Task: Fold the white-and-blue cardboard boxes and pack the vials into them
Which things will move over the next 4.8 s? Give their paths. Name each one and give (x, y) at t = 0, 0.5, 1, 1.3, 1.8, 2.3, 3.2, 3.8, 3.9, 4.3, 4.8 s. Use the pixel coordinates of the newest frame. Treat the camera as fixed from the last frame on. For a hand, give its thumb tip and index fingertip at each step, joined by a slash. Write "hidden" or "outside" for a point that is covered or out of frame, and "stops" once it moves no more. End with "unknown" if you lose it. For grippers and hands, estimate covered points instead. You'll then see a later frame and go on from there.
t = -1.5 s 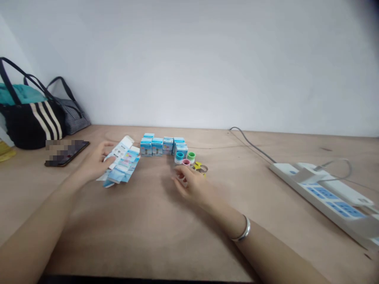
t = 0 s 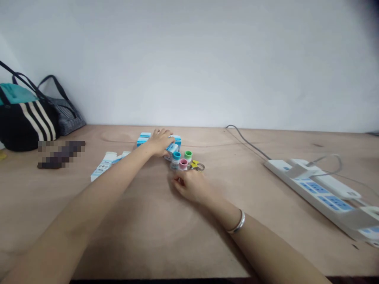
white-and-blue cardboard box: (172, 149) (156, 153) (161, 173) (162, 173) (161, 175) (162, 175) (163, 177) (163, 178) (162, 177) (157, 173) (159, 174)
pink-topped vial: (184, 165) (182, 163) (175, 154) stops
pink vial with yellow tag: hidden hidden hidden hidden hidden (162, 171) (163, 171) (163, 171) (162, 174) (167, 170) (179, 163)
left hand: (169, 153)/(173, 143) (157, 157)/(158, 145) (154, 170)/(166, 163) (160, 181)/(169, 159) (160, 179)/(161, 162) (162, 180)/(162, 165) (161, 179)/(164, 170) (161, 182)/(161, 167) (162, 183)/(162, 168) (163, 182)/(165, 160) (161, 179)/(166, 164)
right hand: (177, 181)/(177, 182) (176, 179)/(174, 176) (168, 182)/(166, 161) (165, 184)/(164, 156) (160, 171)/(159, 165) (166, 155)/(167, 151) (170, 169)/(168, 172) (169, 171)/(163, 173) (168, 174)/(163, 176) (173, 172)/(170, 175) (190, 163)/(187, 166)

